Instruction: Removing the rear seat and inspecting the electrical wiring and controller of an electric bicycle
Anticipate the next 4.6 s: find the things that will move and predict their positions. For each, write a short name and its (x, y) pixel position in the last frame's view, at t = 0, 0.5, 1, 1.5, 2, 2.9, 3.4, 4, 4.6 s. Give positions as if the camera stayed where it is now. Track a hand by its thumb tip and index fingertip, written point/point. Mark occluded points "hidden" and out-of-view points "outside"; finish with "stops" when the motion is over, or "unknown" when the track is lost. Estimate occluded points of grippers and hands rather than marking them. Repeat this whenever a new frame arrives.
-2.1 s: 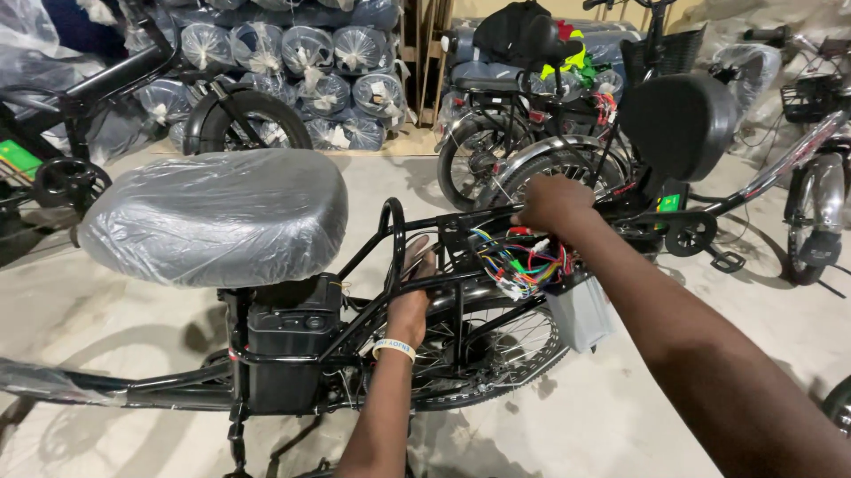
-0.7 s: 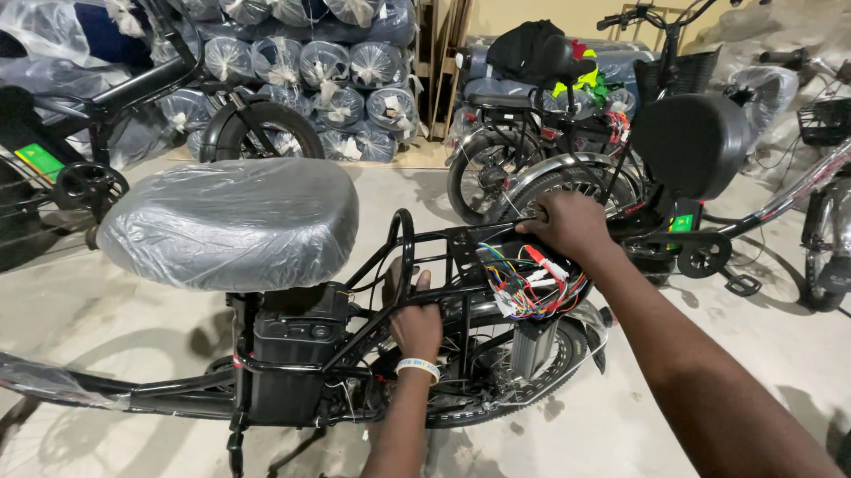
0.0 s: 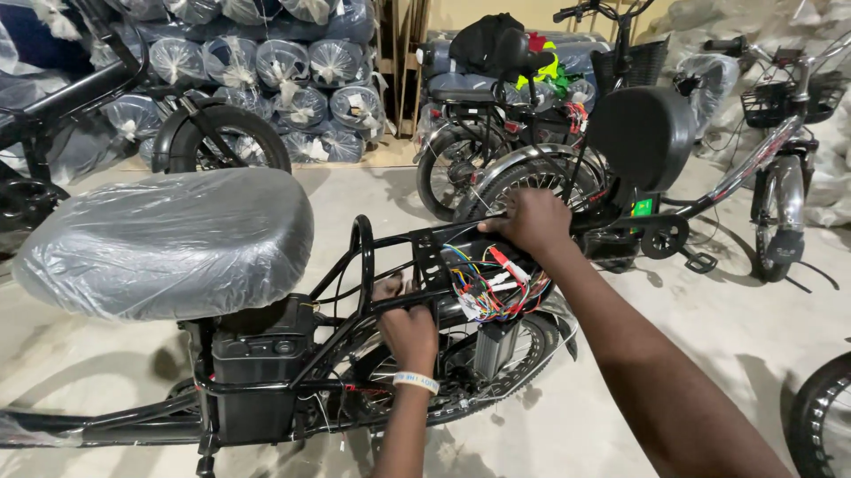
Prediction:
silver controller box with colored wires: (492, 340) (494, 341) (497, 344) (470, 363) (486, 374) (478, 335) (446, 263) (447, 238) (446, 247)
left hand: (411, 304)/(409, 286) (485, 255)/(483, 254) (493, 259)/(476, 239) (487, 268)/(488, 269) (480, 260)/(482, 243) (475, 308)/(471, 314) (468, 225)/(450, 242) (456, 198)/(435, 211) (462, 223)/(433, 221)
right hand: (483, 228)/(516, 220) (517, 217)/(522, 206) (549, 253)/(536, 241) (524, 267)/(522, 258) (517, 271)/(519, 261) (507, 234)/(506, 231) (509, 251)/(527, 237) (502, 273)/(509, 261) (509, 273)/(504, 267)

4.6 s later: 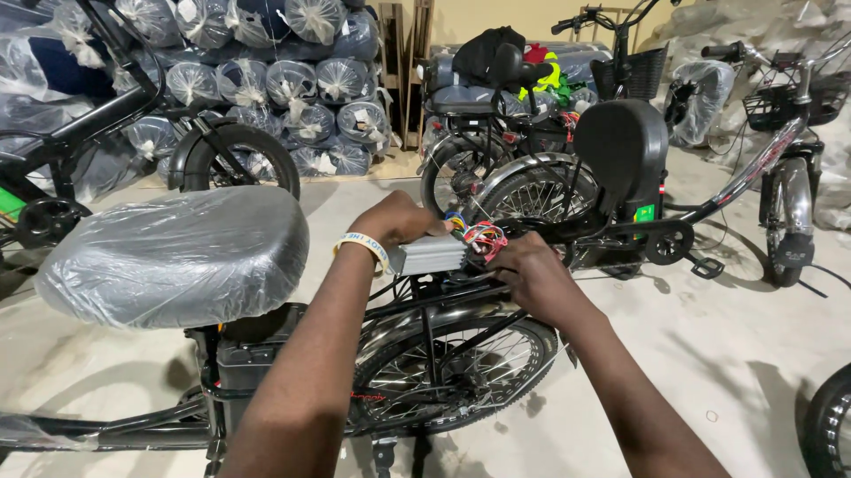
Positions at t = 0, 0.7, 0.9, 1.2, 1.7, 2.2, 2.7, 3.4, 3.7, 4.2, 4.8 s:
silver controller box with colored wires: (433, 254) (462, 238) (473, 234) (479, 250) (466, 243) (503, 231) (534, 234) (546, 218) (534, 218) (527, 215) (497, 236)
left hand: (444, 230)/(420, 229) (462, 215)/(455, 206) (471, 212)/(465, 206) (480, 230)/(465, 233) (436, 222)/(439, 230) (447, 239)/(440, 220) (468, 246)/(459, 250) (470, 240)/(453, 246) (462, 238)/(452, 250) (470, 237)/(450, 251) (479, 249)/(438, 222)
right hand: (495, 277)/(490, 272) (474, 304)/(483, 282) (478, 306)/(485, 282) (476, 311)/(483, 279) (476, 260)/(494, 251) (491, 237)/(520, 228) (545, 208)/(556, 221) (571, 185)/(576, 211) (565, 188)/(554, 210) (563, 184)/(541, 212) (501, 230)/(507, 206)

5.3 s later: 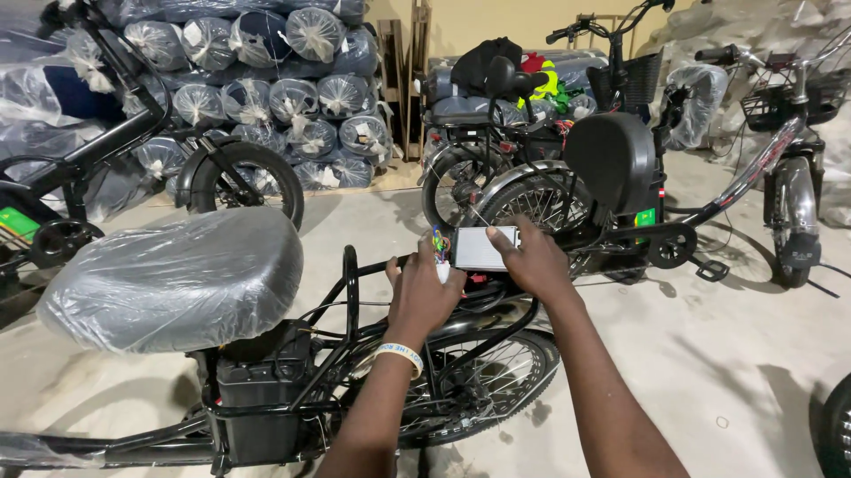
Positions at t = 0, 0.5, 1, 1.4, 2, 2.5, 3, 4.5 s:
silver controller box with colored wires: (483, 247) (468, 248) (462, 249) (465, 238) (484, 227) (454, 253) (458, 260) (449, 260)
left hand: (458, 270)/(434, 235) (450, 270)/(419, 234) (431, 265)/(406, 248) (429, 260)/(412, 241) (450, 234)/(434, 259) (417, 242)/(417, 285) (415, 255)/(427, 258) (406, 264)/(399, 241)
right hand: (489, 230)/(500, 227) (478, 217)/(482, 222) (452, 253)/(467, 227) (470, 257)/(460, 219) (475, 228)/(480, 205) (458, 249)/(451, 235) (463, 243)/(456, 242) (462, 266)/(440, 235)

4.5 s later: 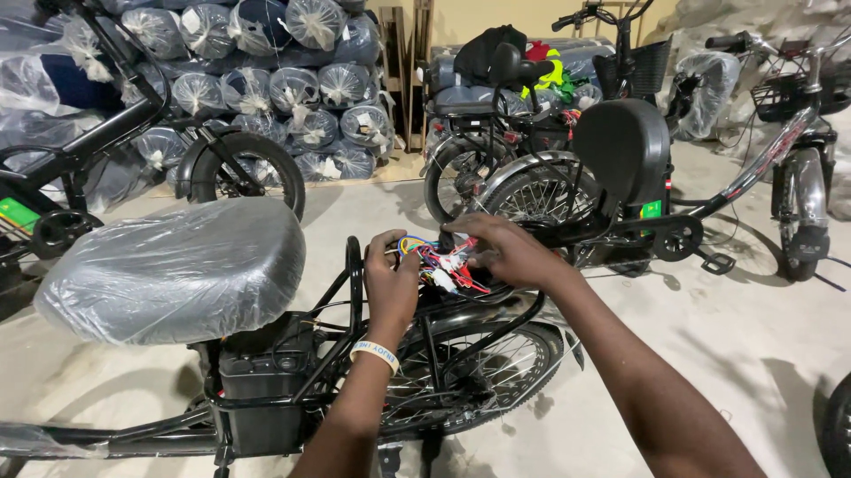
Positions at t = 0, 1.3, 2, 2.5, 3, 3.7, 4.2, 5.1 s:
left hand: (411, 259)/(404, 235) (417, 256)/(406, 241) (426, 254)/(425, 244) (443, 261)/(438, 259) (435, 261)/(438, 256) (420, 224)/(428, 246) (408, 221)/(412, 221) (434, 242)/(435, 244)
right hand: (469, 261)/(446, 229) (477, 269)/(456, 249) (476, 275)/(449, 258) (477, 275)/(478, 250) (482, 272)/(484, 252) (480, 269)/(477, 243) (486, 267)/(474, 230) (498, 269)/(473, 240)

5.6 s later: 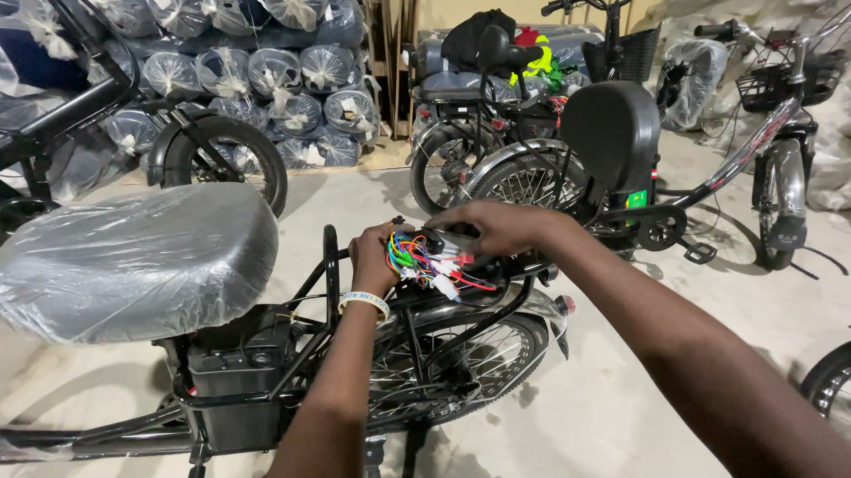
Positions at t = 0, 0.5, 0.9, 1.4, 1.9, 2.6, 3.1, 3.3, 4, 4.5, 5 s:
silver controller box with colored wires: (448, 251) (440, 254) (439, 257) (435, 257) (432, 257) (427, 255) (431, 263) (435, 264) (447, 257) (443, 256) (440, 253)
left hand: (412, 242)/(414, 233) (390, 269)/(396, 233) (404, 283)/(404, 244) (402, 281)/(389, 242) (411, 273)/(404, 231) (412, 253)/(399, 244) (407, 255)/(411, 259) (425, 268)/(406, 224) (414, 263)/(408, 271) (414, 265)/(414, 265) (417, 268)/(422, 264)
right hand: (463, 250)/(427, 224) (458, 266)/(423, 235) (459, 264)/(417, 231) (462, 269)/(428, 234) (461, 261)/(423, 235) (461, 237)/(441, 231) (461, 265)/(429, 256) (447, 267)/(425, 265) (493, 289)/(478, 275) (485, 269)/(463, 249) (457, 279)/(450, 235)

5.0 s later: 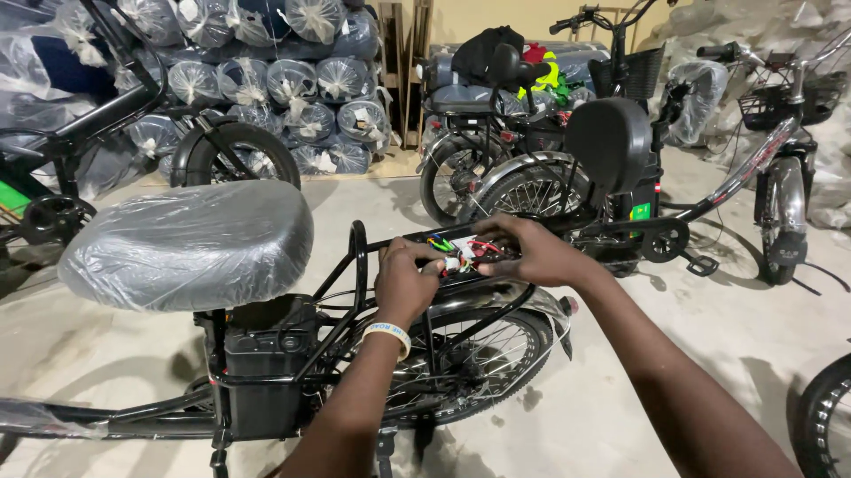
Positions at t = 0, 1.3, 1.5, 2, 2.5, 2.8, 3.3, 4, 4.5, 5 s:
left hand: (440, 263)/(444, 260) (452, 266)/(427, 245) (434, 253)/(415, 239) (446, 269)/(440, 246) (447, 273)/(420, 249) (461, 274)/(441, 233) (451, 281)/(452, 256) (450, 229)/(443, 209) (451, 240)/(460, 231) (445, 242)/(426, 238)
right hand: (479, 271)/(473, 233) (473, 251)/(468, 247) (480, 259)/(480, 240) (485, 241)/(480, 252) (468, 228)/(468, 221) (472, 254)/(466, 241) (502, 257)/(476, 241) (472, 276)/(470, 246) (495, 236)/(482, 233) (479, 277)/(490, 272)

